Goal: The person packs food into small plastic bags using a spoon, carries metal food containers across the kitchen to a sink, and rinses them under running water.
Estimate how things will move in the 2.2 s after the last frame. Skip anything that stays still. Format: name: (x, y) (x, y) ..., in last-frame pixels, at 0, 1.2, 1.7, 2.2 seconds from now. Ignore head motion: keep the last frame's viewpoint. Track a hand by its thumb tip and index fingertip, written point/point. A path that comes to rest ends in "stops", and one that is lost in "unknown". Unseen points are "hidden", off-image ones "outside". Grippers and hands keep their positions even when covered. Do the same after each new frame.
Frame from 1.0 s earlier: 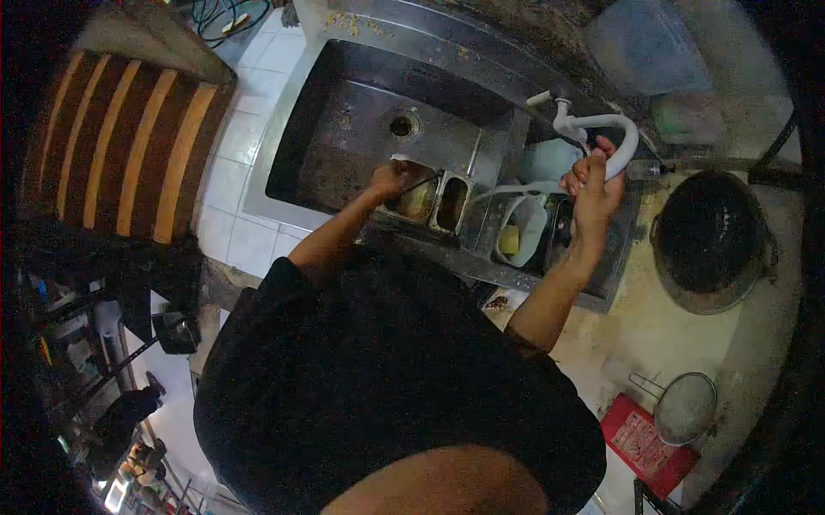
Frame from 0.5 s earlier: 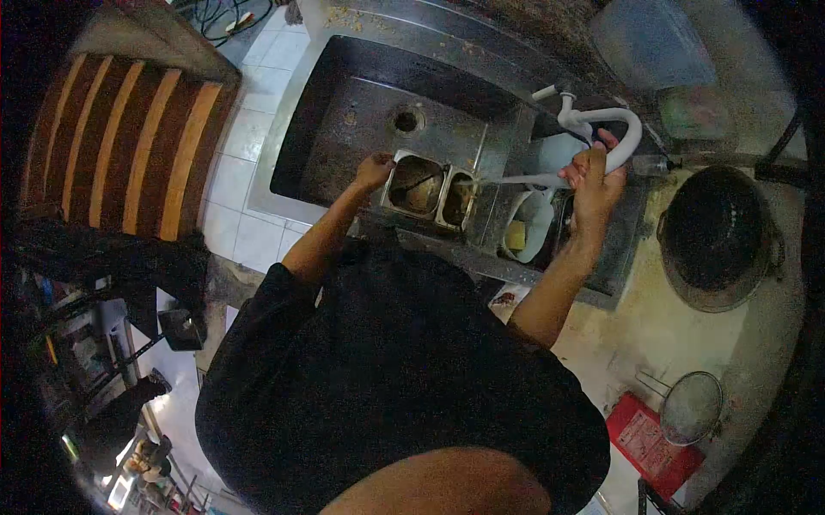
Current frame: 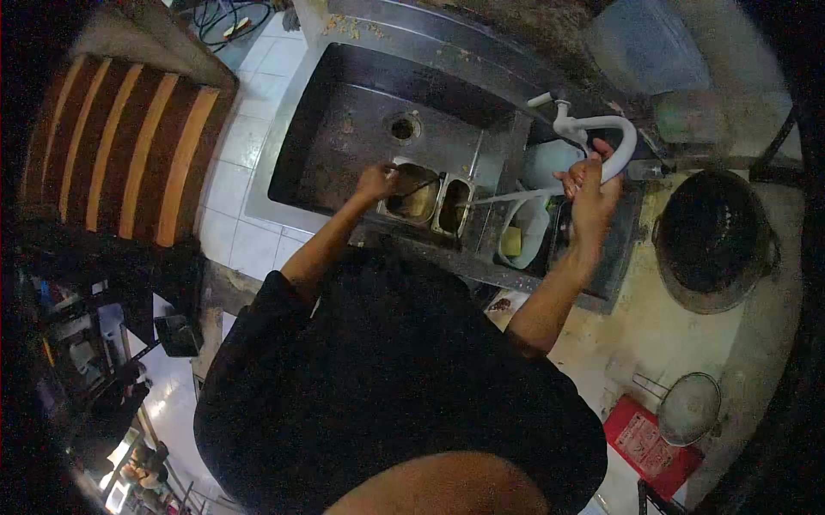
white curved faucet spout: (628, 133) (596, 122) (596, 122) hidden
left hand: (400, 175)/(397, 171) (498, 148)/(506, 132) (252, 291)/(260, 292) (369, 408)/(375, 408)
right hand: (595, 150)/(593, 144) (579, 127)/(552, 100) (595, 175)/(572, 138) (388, 149)/(383, 126)

